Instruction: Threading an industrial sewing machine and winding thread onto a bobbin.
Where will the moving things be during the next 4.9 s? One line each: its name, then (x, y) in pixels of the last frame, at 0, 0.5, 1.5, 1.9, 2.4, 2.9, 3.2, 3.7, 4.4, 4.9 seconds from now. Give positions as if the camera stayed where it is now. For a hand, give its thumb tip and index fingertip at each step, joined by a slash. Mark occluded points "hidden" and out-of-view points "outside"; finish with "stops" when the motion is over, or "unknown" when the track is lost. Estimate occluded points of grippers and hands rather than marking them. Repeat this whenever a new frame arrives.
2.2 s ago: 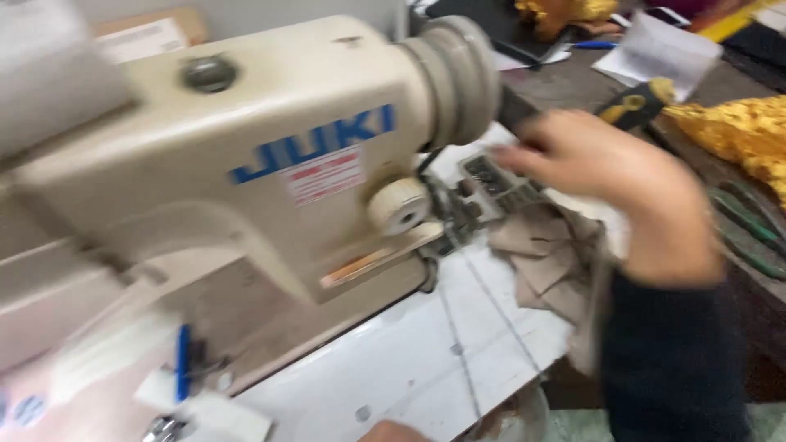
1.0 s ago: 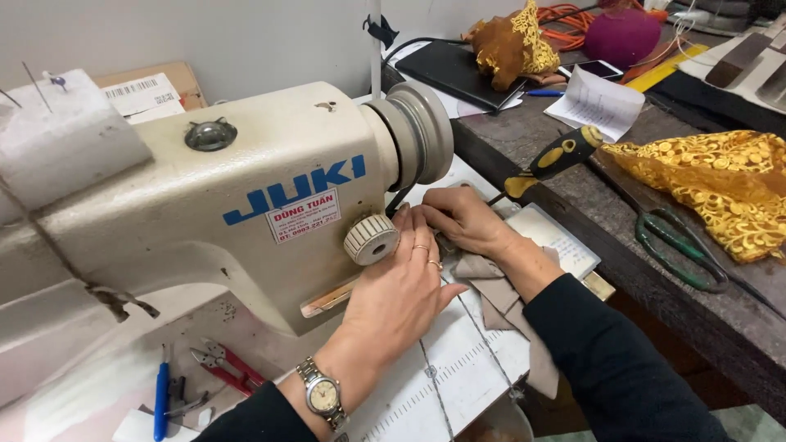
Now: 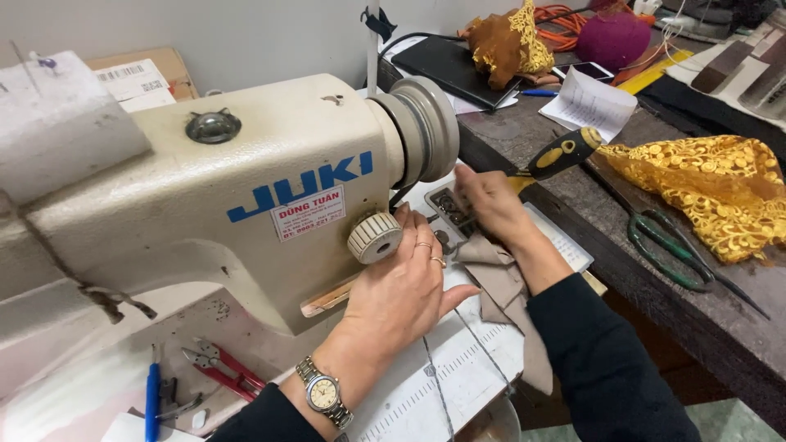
left hand: (478, 294)/(423, 229) (530, 290)/(538, 257) (424, 392)/(422, 381) (380, 420)/(380, 401) outside (232, 392)/(256, 366) (233, 384)/(257, 362) (155, 434)/(196, 408) unknown
right hand: (453, 168)/(459, 211) (559, 234)/(482, 289) (442, 208)/(446, 219) (497, 402)/(507, 409) outside outside (356, 35)/(359, 47) outside unknown

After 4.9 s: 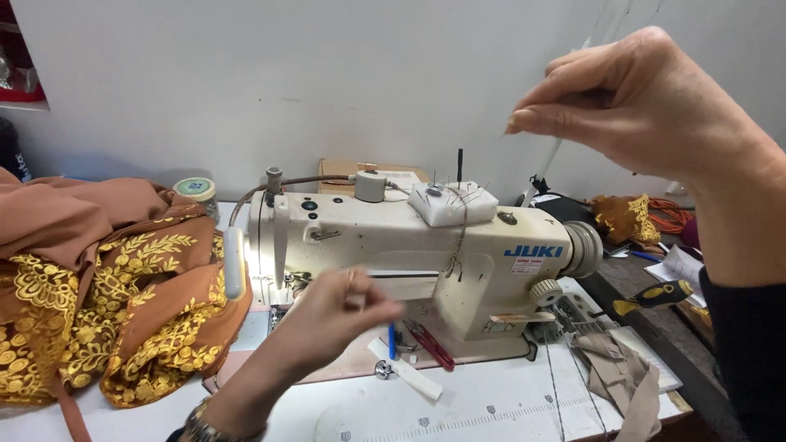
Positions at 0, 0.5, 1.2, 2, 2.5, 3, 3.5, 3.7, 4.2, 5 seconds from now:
thin tan sewing thread: (505, 134) (483, 160) (391, 286) (366, 233) (350, 221) (344, 220) (343, 219) (345, 220) (321, 257) (313, 237)
left hand: (406, 314)/(397, 327) (422, 306)/(404, 230) (382, 281)/(394, 302) (349, 271)/(371, 288) (333, 271)/(342, 261) (334, 268)/(341, 255) (336, 248)/(333, 243) (341, 245)/(341, 244) (317, 264)/(326, 262) (310, 251)/(316, 263)
right hand: (517, 132)/(509, 122) (500, 143)/(496, 136) (443, 232)/(415, 170) (377, 203)/(378, 205) (359, 176)/(364, 181) (349, 181)/(353, 184) (347, 196)/(352, 202) (347, 198)/(351, 204) (322, 263)/(319, 261) (320, 230)/(321, 235)

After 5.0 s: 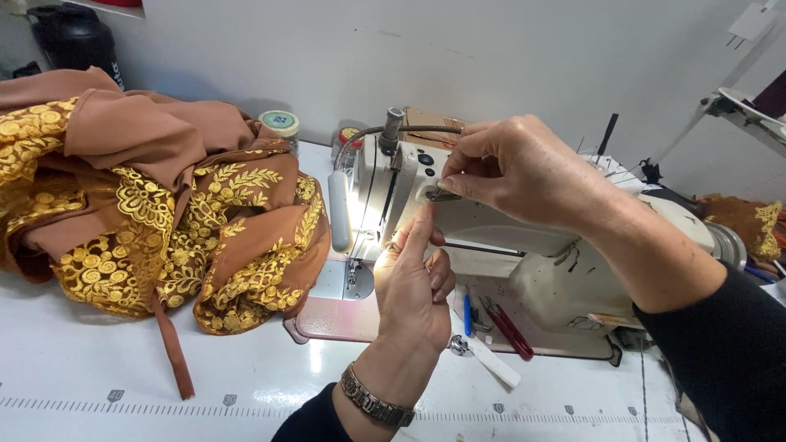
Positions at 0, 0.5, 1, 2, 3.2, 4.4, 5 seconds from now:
thin tan sewing thread: (435, 194) (432, 195) (429, 232) (466, 325) (458, 261) (475, 264) hidden
left hand: (426, 209)/(429, 224) (426, 201)/(428, 210) (425, 253)/(416, 293) (421, 289)/(455, 296) (498, 152)/(464, 156) (546, 179)/(535, 178) outside
right hand: (447, 187)/(448, 194) (442, 194)/(448, 199) (494, 131)/(486, 131) (475, 398)/(478, 415) (424, 374)/(427, 381) (416, 363)/(413, 365) (405, 345)/(420, 356)

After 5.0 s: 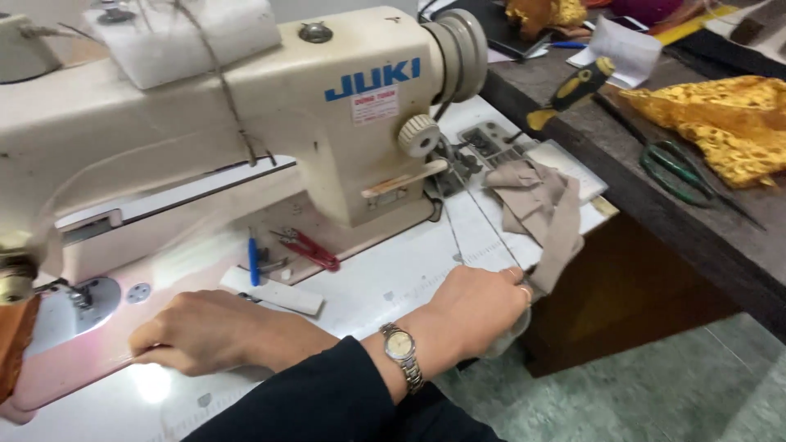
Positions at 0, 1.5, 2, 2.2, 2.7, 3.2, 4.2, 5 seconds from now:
thin tan sewing thread: hidden (99, 148) outside outside (8, 254) (3, 310) outside outside
left hand: (484, 314)/(494, 324) outside outside outside/(36, 227) outside (21, 335)/outside (32, 286)/(23, 293) (70, 304)/(76, 301)
right hand: (145, 356)/(177, 355) (162, 321)/(157, 327) outside outside (87, 254)/(80, 271) (20, 284)/(38, 308) outside outside

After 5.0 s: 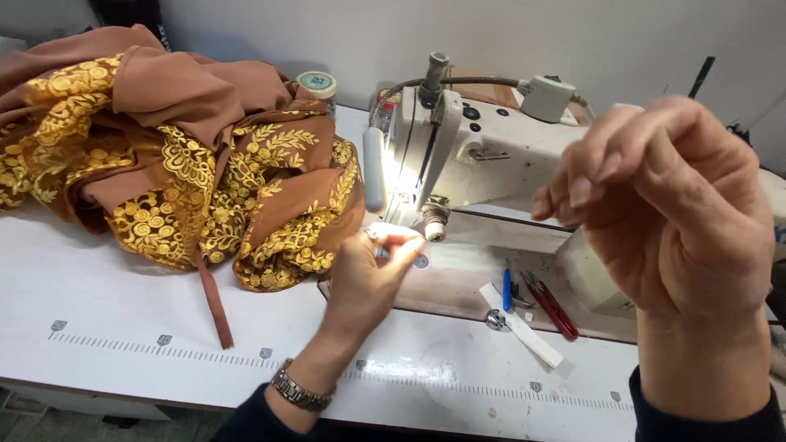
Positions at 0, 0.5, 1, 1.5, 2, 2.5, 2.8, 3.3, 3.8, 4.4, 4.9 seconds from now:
thin tan sewing thread: (479, 215) (495, 205) (510, 213) (466, 222) (457, 205) (451, 180) (435, 161) (418, 174) (408, 173) stops
left hand: (426, 246)/(423, 243) (455, 229)/(451, 231) (466, 233)/(471, 235) (425, 306)/(419, 297) (461, 202)/(450, 195) (439, 170)/(429, 184) (401, 132)/(390, 147) (372, 143)/(377, 150) (364, 142)/(374, 155) (359, 140)/(372, 157) (361, 149)/(368, 162)
right hand: (647, 151)/(620, 178) (617, 145)/(587, 170) (629, 153)/(598, 178) (492, 216)/(482, 222) (461, 220)/(473, 240) (461, 194)/(461, 182) (465, 189)/(467, 185) (448, 199)/(447, 200) (433, 196)/(431, 193) (433, 197)/(430, 195) (423, 195)/(423, 187)

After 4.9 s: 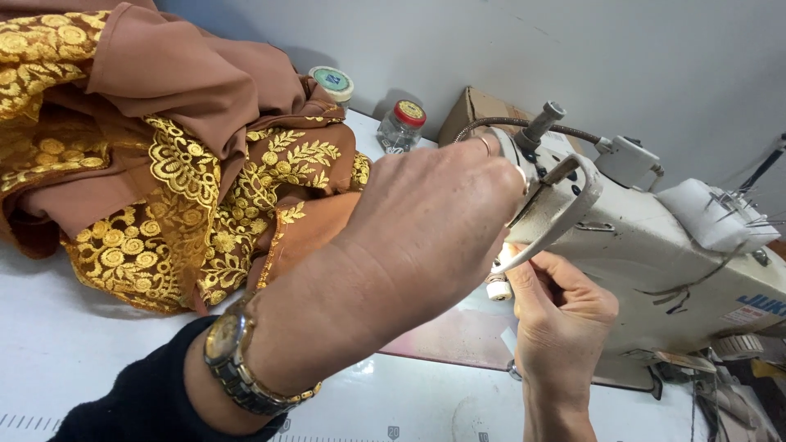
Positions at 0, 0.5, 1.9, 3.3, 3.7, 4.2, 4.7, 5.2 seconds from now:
small metal bobbin: hidden hidden hidden hidden hidden hidden (432, 374) (459, 392)
thin tan sewing thread: (510, 233) (537, 260) (567, 340) (485, 347) (468, 310) (438, 322) (505, 391) hidden
left hand: (475, 206)/(478, 222) (501, 238)/(498, 255) (516, 407)/(509, 401) (484, 274)/(474, 287) (443, 280)/(432, 292) (432, 278)/(421, 284) (416, 295)/(461, 304) (432, 305)/(468, 314)
right hand: (510, 255)/(510, 246) (524, 269)/(517, 282) (621, 300)/(610, 273) (503, 416)/(496, 412) (495, 344)/(489, 341) (443, 368)/(439, 368) (515, 402)/(507, 391) (476, 417)/(474, 392)

